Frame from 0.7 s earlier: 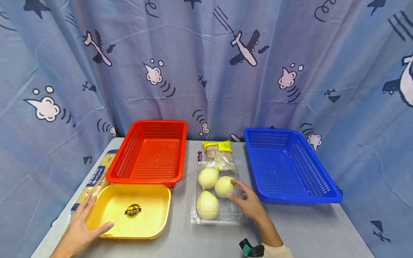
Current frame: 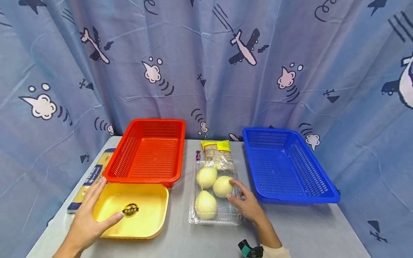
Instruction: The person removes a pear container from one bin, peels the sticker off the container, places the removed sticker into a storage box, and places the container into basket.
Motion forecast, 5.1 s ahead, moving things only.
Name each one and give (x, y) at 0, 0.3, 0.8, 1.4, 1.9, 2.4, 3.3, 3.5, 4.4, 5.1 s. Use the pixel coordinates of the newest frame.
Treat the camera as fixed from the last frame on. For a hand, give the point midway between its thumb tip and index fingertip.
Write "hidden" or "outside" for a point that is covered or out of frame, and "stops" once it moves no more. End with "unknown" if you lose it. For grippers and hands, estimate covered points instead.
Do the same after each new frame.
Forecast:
clear plastic container of pears: (215, 192) (215, 192) (215, 192) (215, 192) (215, 192) (215, 192) (218, 193) (219, 192) (202, 172) (174, 149)
left hand: (123, 193) (133, 190) (157, 185) (188, 182) (206, 182) (214, 185) (215, 188) (216, 187) (196, 165) (168, 144)
right hand: (235, 188) (236, 188) (236, 189) (235, 188) (235, 188) (236, 189) (238, 188) (240, 187) (224, 166) (195, 145)

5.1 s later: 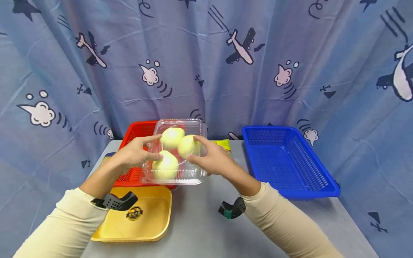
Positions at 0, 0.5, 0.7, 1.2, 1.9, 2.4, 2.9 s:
clear plastic container of pears: (176, 151) (161, 150) (158, 150) (153, 149) (151, 154) (153, 157) (152, 158)
left hand: (170, 146) (158, 145) (154, 146) (148, 146) (146, 152) (147, 156) (147, 158)
right hand: (196, 146) (182, 144) (178, 145) (171, 145) (168, 153) (166, 159) (167, 162)

